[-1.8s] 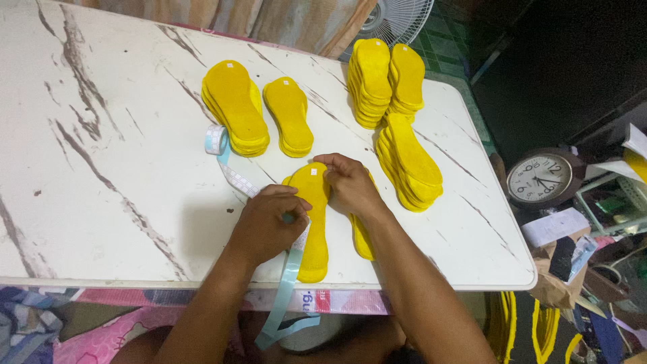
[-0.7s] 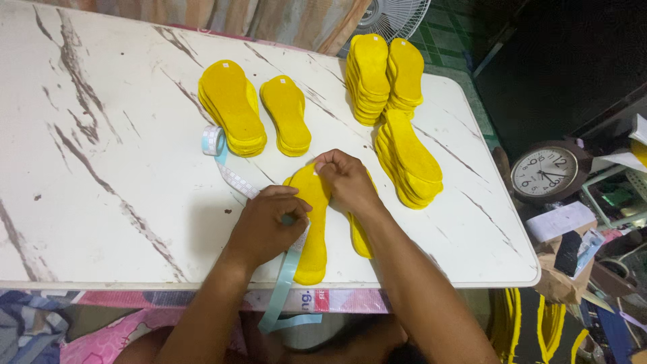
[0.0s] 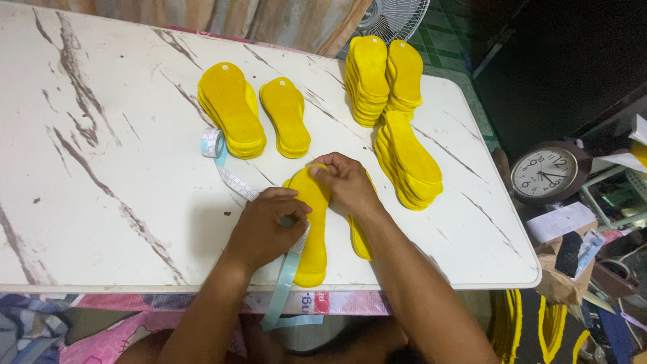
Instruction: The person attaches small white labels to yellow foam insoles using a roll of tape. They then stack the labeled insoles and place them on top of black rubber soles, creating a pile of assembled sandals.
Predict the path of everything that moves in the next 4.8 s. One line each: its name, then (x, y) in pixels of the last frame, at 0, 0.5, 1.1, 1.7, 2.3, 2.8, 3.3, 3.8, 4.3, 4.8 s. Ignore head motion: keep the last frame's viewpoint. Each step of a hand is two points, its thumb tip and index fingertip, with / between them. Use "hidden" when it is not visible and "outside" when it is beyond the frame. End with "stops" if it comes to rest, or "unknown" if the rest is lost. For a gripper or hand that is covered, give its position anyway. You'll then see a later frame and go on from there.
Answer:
blue label tape roll and strip: (299, 241) (281, 211) (271, 210) (278, 209) (294, 216) (297, 216) (288, 236) (281, 260) stops
yellow foam insole: (314, 222) (352, 201) (369, 213) (356, 226) stops
small white label: hidden hidden hidden hidden (302, 200) (302, 200) (321, 180) (321, 176) (302, 174) (301, 173)
left hand: (303, 223)/(305, 217) (281, 190)/(283, 194) (272, 189)/(275, 194) (279, 193)/(280, 196) (296, 203)/(299, 203) (297, 207)/(296, 205) (297, 210)/(292, 209) (295, 217)/(298, 208) stops
right hand: (315, 171)/(314, 170) (358, 143)/(350, 139) (363, 160)/(358, 161) (358, 153)/(362, 137) (303, 201)/(300, 197) (304, 201)/(304, 199) (326, 176)/(326, 175) (327, 178)/(328, 177) (305, 172)/(306, 175) (303, 172)/(305, 172)

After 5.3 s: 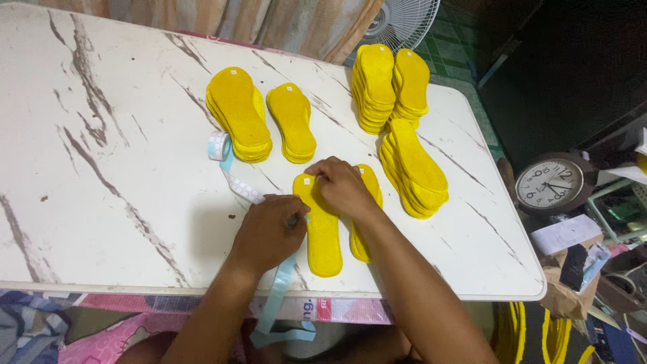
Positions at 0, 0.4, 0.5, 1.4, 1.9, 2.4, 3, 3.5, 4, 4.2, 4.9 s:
yellow foam insole: (322, 225) (321, 224) (321, 225) (322, 227) (323, 227) (335, 212) (367, 213) (364, 208) hidden hidden hidden
small stack of labeled yellow insoles: hidden hidden hidden hidden hidden hidden hidden (362, 208) (348, 208) (353, 196) (363, 188)
small white label: (306, 181) (310, 180) hidden hidden hidden (333, 164) (347, 168) (360, 171) (327, 185) (341, 168) hidden
left hand: (301, 220)/(304, 212) (303, 221)/(306, 212) (304, 222)/(305, 213) (304, 222)/(308, 214) (303, 223)/(308, 214) (306, 214)/(301, 211) (307, 217)/(303, 215) (309, 213)/(302, 213) (307, 215)/(303, 213) (308, 213)/(302, 212) (302, 207)/(296, 206)
right hand: (321, 175)/(309, 170) (315, 178)/(308, 175) (308, 183)/(308, 176) (309, 185)/(310, 180) (308, 184)/(309, 179) (335, 159)/(331, 160) (357, 160)/(361, 153) (339, 215)/(391, 176) (352, 236)/(370, 188) (347, 224)/(376, 173) (366, 207)/(391, 181)

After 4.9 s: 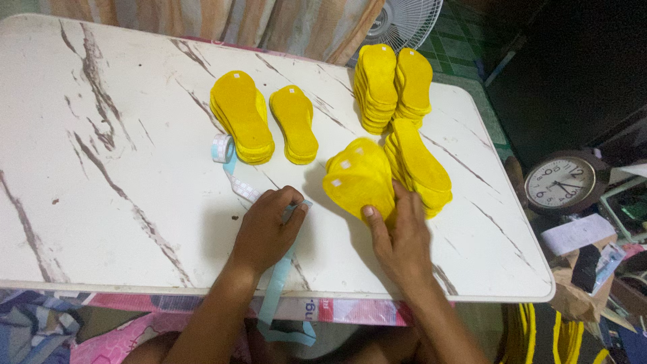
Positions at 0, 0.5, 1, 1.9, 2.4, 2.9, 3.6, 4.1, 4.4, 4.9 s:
blue label tape roll and strip: (285, 258) (286, 256) (294, 220) (294, 226) (293, 228) (293, 226) stops
small stack of labeled yellow insoles: (364, 187) (345, 175) (301, 117) (294, 124) stops
small stack of unlabeled yellow insoles: (422, 165) (422, 165) (422, 165) (422, 165) (408, 177) (423, 163) (338, 219) (342, 215) (343, 211) (332, 209)
left hand: (304, 206)/(299, 206) (302, 203)/(296, 202) (297, 197)/(294, 196) (301, 204)/(297, 203) (302, 204)/(297, 204) (301, 203)/(296, 202) (295, 198)/(291, 195) stops
right hand: (368, 206)/(393, 180) (362, 191)/(361, 177) (312, 121)/(310, 125) (392, 137)/(429, 122) (396, 169)/(430, 138) (410, 163)/(440, 129) (369, 239)/(315, 219) (335, 224)/(369, 185) (341, 221)/(360, 183) (319, 221)/(342, 184)

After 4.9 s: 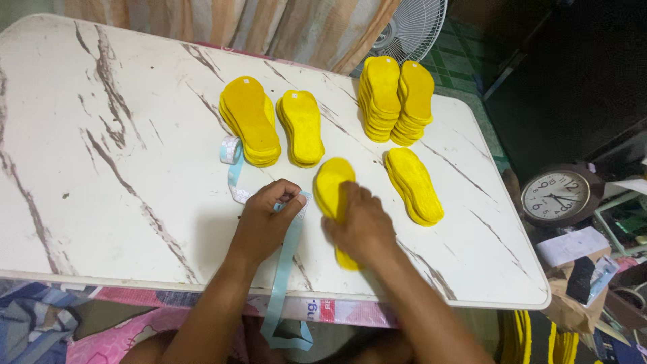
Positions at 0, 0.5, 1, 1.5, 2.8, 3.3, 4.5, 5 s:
small stack of unlabeled yellow insoles: (338, 209) (330, 229) (330, 229) (330, 229) (326, 219) (336, 214) (329, 225) (334, 232)
yellow insole with black underside: (338, 207) (358, 198) (366, 210) (360, 209) (325, 203) hidden hidden hidden
right hand: (324, 222)/(346, 187) (350, 200)/(358, 175) (396, 195)/(360, 175) (388, 190)/(349, 173) (309, 216)/(340, 177) (333, 222)/(352, 184) (320, 231)/(348, 194) (385, 193)/(394, 175)

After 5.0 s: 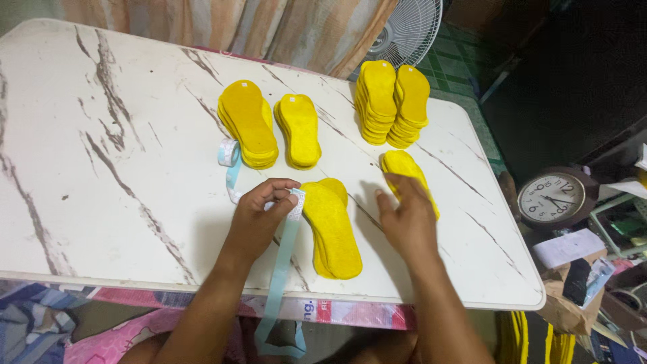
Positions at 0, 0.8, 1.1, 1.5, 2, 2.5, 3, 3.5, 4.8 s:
blue label tape roll and strip: (293, 214) (295, 215) (294, 215) (295, 215) (295, 216) (296, 217) (301, 221) (303, 222) (312, 250)
yellow insole with black underside: (408, 176) (413, 177) (390, 183) (377, 186) (404, 173) (411, 185) stops
small white label: hidden hidden hidden hidden hidden hidden hidden (310, 206) (324, 196)
left hand: (295, 201)/(299, 189) (294, 201)/(296, 195) (294, 201)/(296, 196) (295, 201)/(296, 197) (295, 201)/(297, 196) (295, 202)/(296, 202) (302, 205)/(301, 207) (304, 206)/(304, 208) (319, 236)/(321, 232)
right hand: (381, 194)/(390, 176) (433, 193)/(401, 172) (412, 199)/(376, 180) (400, 201)/(367, 182) (407, 189)/(409, 169) (386, 190)/(395, 172) (316, 206)/(317, 196) (317, 206)/(318, 205) (328, 195)/(328, 195)

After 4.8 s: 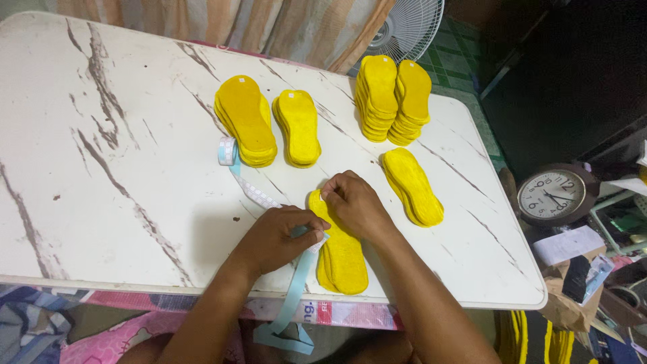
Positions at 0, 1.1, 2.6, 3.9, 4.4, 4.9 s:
blue label tape roll and strip: (311, 251) (311, 250) (311, 239) (302, 225) (309, 227) (310, 229)
yellow foam insole: (342, 242) (343, 239) (333, 234) (373, 229) (381, 256) (381, 256)
small white label: (323, 195) (325, 195) (321, 188) (363, 188) stops
left hand: (319, 237)/(321, 232) (319, 235)/(324, 226) (314, 226)/(317, 220) (302, 213)/(301, 213) (307, 214)/(307, 214) (311, 217)/(309, 219)
right hand: (328, 194)/(327, 194) (330, 196)/(322, 187) (321, 186)/(318, 181) (374, 194)/(379, 186) (348, 196)/(346, 188) (314, 215)/(316, 207)

